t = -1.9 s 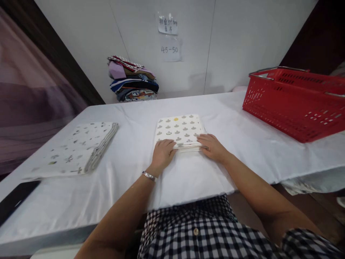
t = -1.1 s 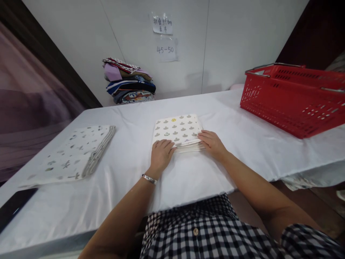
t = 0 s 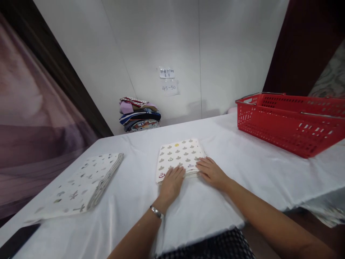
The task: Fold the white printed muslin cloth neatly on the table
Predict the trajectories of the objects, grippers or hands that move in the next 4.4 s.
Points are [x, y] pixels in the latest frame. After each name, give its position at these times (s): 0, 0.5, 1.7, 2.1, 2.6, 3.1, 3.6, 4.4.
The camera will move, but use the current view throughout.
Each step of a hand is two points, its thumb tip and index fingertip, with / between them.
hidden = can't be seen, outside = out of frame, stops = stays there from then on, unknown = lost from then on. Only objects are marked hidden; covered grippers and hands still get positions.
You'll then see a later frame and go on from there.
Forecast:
folded white muslin cloth with grey and yellow motifs: [181, 158] [180, 159] [182, 161] [180, 160] [171, 166] [175, 168] [177, 166] [179, 159]
left hand: [181, 177]/[185, 170] [177, 178]/[183, 174] [162, 173]/[157, 166] [163, 168]/[155, 162] [151, 171]/[150, 164] [152, 171]/[151, 164] [156, 154]/[157, 147] [175, 179]/[177, 171]
right hand: [201, 172]/[195, 167] [187, 181]/[178, 172] unknown

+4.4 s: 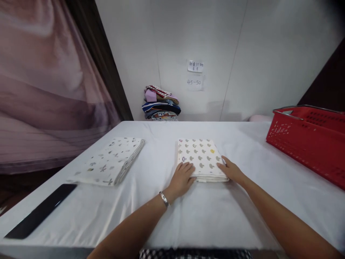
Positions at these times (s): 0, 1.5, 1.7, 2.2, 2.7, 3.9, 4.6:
left hand: [195, 178]/[198, 170] [179, 164]/[178, 172] [182, 167]/[180, 172] [181, 170]/[179, 172] [181, 171]/[180, 173] [179, 171]/[180, 171] [181, 169]/[181, 168]
right hand: [219, 163]/[222, 157] [184, 172]/[182, 177] [184, 176]/[179, 177] [182, 147]/[182, 150] [180, 148]/[181, 150] [202, 174]/[199, 165] [225, 167]/[226, 163]

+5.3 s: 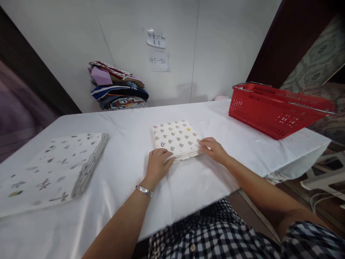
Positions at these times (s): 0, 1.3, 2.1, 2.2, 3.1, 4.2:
right hand: [202, 147]/[198, 144] [198, 148]/[196, 151] [200, 149]/[196, 150] [201, 148]/[196, 149] [200, 148]/[196, 148] [201, 149]/[197, 151]

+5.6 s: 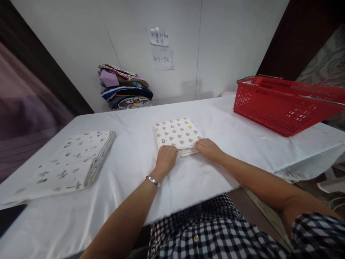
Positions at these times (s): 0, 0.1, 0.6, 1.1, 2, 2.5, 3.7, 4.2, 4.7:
folded white muslin cloth with grey and yellow motifs: [178, 136] [178, 135] [178, 135] [178, 136] [178, 137] [179, 138] [184, 137] [190, 138] [190, 137]
left hand: [177, 151]/[177, 153] [177, 151]/[177, 153] [179, 150]/[182, 150] [181, 151]/[182, 153] [178, 152]/[177, 156] [176, 143]/[173, 150] [181, 142]/[173, 137] [178, 146]/[177, 140] [161, 137]/[158, 129]
right hand: [199, 147]/[195, 148] [197, 147]/[193, 147] [194, 146]/[192, 146] [195, 147]/[191, 148] [185, 152]/[179, 143] [185, 140]/[186, 134] [196, 130]/[199, 121] [186, 142]/[182, 134] [181, 152]/[176, 146]

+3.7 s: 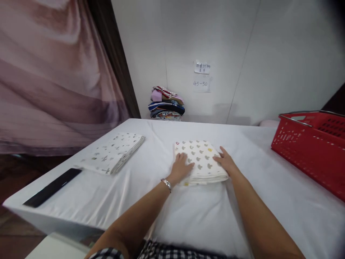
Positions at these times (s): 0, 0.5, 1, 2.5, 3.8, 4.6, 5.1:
left hand: [193, 165]/[188, 156] [188, 168]/[190, 162] [178, 153]/[177, 144] [166, 158]/[170, 153] [169, 160]/[175, 157] [170, 160]/[173, 161] [167, 160]/[172, 158]
right hand: [213, 158]/[220, 148] [198, 167]/[197, 157] [190, 176]/[188, 167] [196, 193]/[185, 180] [182, 190]/[182, 174] [179, 167]/[179, 169] [178, 171]/[178, 170]

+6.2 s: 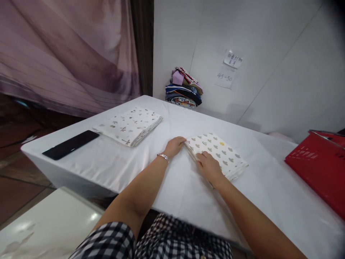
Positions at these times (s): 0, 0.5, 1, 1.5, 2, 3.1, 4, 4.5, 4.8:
left hand: [183, 143]/[188, 141] [185, 143]/[189, 142] [184, 142]/[188, 142] [185, 143]/[186, 138] [186, 142]/[189, 141] [188, 145]/[186, 150] [196, 155]/[193, 161] [195, 151]/[196, 154] [194, 151]/[194, 153]

